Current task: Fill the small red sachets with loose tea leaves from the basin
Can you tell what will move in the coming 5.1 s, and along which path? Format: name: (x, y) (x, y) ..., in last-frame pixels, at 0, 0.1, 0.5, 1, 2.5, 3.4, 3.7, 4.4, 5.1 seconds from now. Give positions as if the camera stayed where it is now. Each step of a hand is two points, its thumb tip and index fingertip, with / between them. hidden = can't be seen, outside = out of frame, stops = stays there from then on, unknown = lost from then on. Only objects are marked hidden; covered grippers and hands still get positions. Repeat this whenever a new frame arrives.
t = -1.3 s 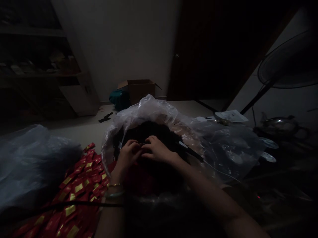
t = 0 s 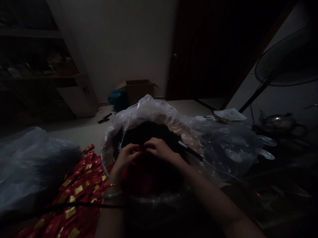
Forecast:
red tea sachet: (141, 155) (142, 155) (142, 155) (143, 156) (146, 156) (149, 153) (150, 154) (151, 159) (151, 160)
black handheld heat sealer: (188, 148) (188, 148) (188, 148) (188, 148) (188, 148) hidden hidden (163, 148) (163, 148)
left hand: (141, 152)/(141, 148) (141, 151)/(141, 148) (139, 147)/(139, 148) (142, 146)/(142, 146) (145, 144)/(144, 145) (157, 151)/(154, 149) (157, 152)/(154, 149) (160, 155)/(157, 153) (161, 157)/(158, 153)
right hand: (146, 151)/(143, 147) (147, 149)/(145, 141) (144, 146)/(144, 146) (147, 146)/(146, 146) (149, 146)/(149, 141) unknown

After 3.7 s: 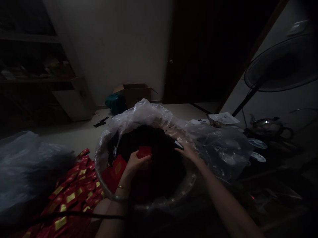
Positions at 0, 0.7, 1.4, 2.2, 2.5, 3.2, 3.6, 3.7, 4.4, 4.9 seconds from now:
red tea sachet: (145, 159) (145, 163) (146, 164) (146, 164) (145, 163) (148, 165) (153, 144) (134, 137) hidden hidden
black handheld heat sealer: hidden (157, 152) (157, 152) (158, 152) (176, 147) (181, 154) stops
left hand: (152, 156)/(149, 154) (154, 160)/(152, 157) (155, 161)/(153, 158) (152, 156)/(151, 154) (150, 152)/(149, 152) (147, 149)/(144, 159) (123, 148)/(124, 145) (121, 151)/(119, 148) (105, 154)/(101, 152) (104, 155)/(100, 152)

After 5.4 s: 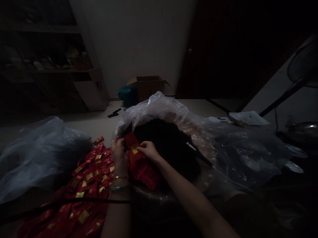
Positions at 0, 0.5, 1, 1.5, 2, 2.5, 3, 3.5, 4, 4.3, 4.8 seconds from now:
red tea sachet: (134, 148) (148, 149) (148, 150) (146, 148) (145, 151) (159, 147) (162, 147) (164, 148) (163, 150) (160, 148) (153, 147)
left hand: (125, 139)/(121, 136) (151, 146)/(150, 146) (151, 146)/(150, 145) (148, 145)/(147, 144) (135, 143)/(134, 142) (155, 146)/(157, 145) (161, 152)/(162, 141) (163, 151)/(165, 143) (160, 153)/(163, 143) (158, 152)/(159, 143) (154, 148)/(152, 139)
right hand: (137, 149)/(137, 149) (149, 142)/(147, 132) (150, 138)/(149, 133) (152, 140)/(150, 137) (155, 145)/(156, 143) (163, 146)/(163, 145) (162, 147)/(161, 150) (168, 140)/(161, 148) (164, 137)/(157, 148) (170, 134)/(159, 145) (163, 174)/(154, 152)

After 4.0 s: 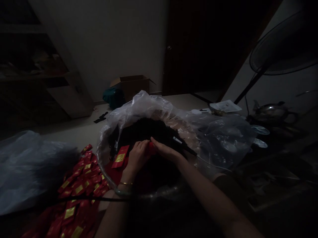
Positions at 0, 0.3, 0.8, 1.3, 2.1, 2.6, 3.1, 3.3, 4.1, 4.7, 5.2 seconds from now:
red tea sachet: (150, 149) (147, 147) (140, 147) stops
left hand: (148, 152)/(150, 142) (146, 151)/(147, 143) (142, 148)/(139, 140) (142, 149)/(139, 140) (144, 149)/(141, 140) (144, 149)/(141, 140) (143, 148)/(139, 139) (142, 147)/(137, 138) (145, 148)/(138, 139) stops
right hand: (149, 136)/(143, 148) (153, 132)/(145, 145) (153, 172)/(142, 152) (154, 156)/(150, 146) (159, 156)/(152, 145) (148, 139)/(144, 131) (144, 141)/(137, 133) (145, 139)/(138, 128) (140, 140)/(140, 140) (138, 146)/(141, 145) (148, 135)/(149, 130)

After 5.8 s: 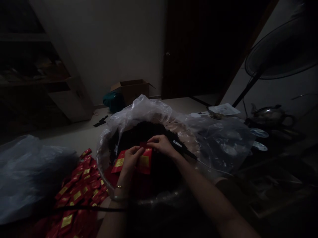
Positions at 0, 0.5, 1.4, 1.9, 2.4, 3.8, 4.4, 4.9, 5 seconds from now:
red tea sachet: (145, 159) (144, 150) (145, 152) (143, 150) (141, 151) (139, 152) (140, 150) (144, 154) (144, 155)
left hand: (145, 148)/(144, 150) (151, 154)/(146, 147) (147, 155)/(144, 145) (142, 155)/(142, 140) (141, 156)/(143, 142) (136, 146)/(139, 146) (142, 150)/(140, 141) (150, 156)/(148, 149) (150, 157)/(150, 150)
right hand: (146, 145)/(146, 144) (148, 146)/(145, 141) (145, 140)/(144, 152) (153, 157)/(149, 148) (155, 154)/(152, 151) (142, 147)/(135, 142) (146, 150)/(142, 150) (146, 155)/(146, 156) (146, 155)/(145, 156)

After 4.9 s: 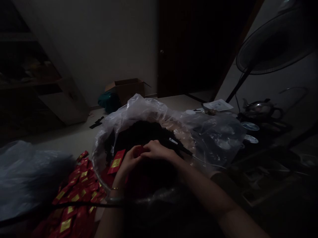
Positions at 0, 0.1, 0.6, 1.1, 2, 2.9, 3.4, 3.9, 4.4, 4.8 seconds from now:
black handheld heat sealer: (178, 144) (178, 144) (178, 144) (178, 144) (178, 144) (178, 144) (178, 144) (170, 145) (159, 146) (153, 148)
red tea sachet: (140, 154) (140, 154) (139, 156) (139, 158) (141, 158) (143, 158) (145, 162) (143, 157) (146, 158) (146, 161)
left hand: (146, 155)/(144, 149) (146, 156)/(146, 149) (145, 157)/(147, 151) (145, 156)/(146, 149) (145, 155)/(146, 151) (143, 150)/(142, 151) (146, 151)/(145, 150) (151, 155)/(149, 152) (154, 158)/(151, 154) (155, 159)/(152, 154)
right hand: (142, 155)/(142, 156) (141, 155)/(141, 156) (140, 153)/(139, 155) (138, 153)/(137, 152) (142, 146)/(139, 141) (155, 137)/(156, 133) (143, 148)/(145, 151) unknown

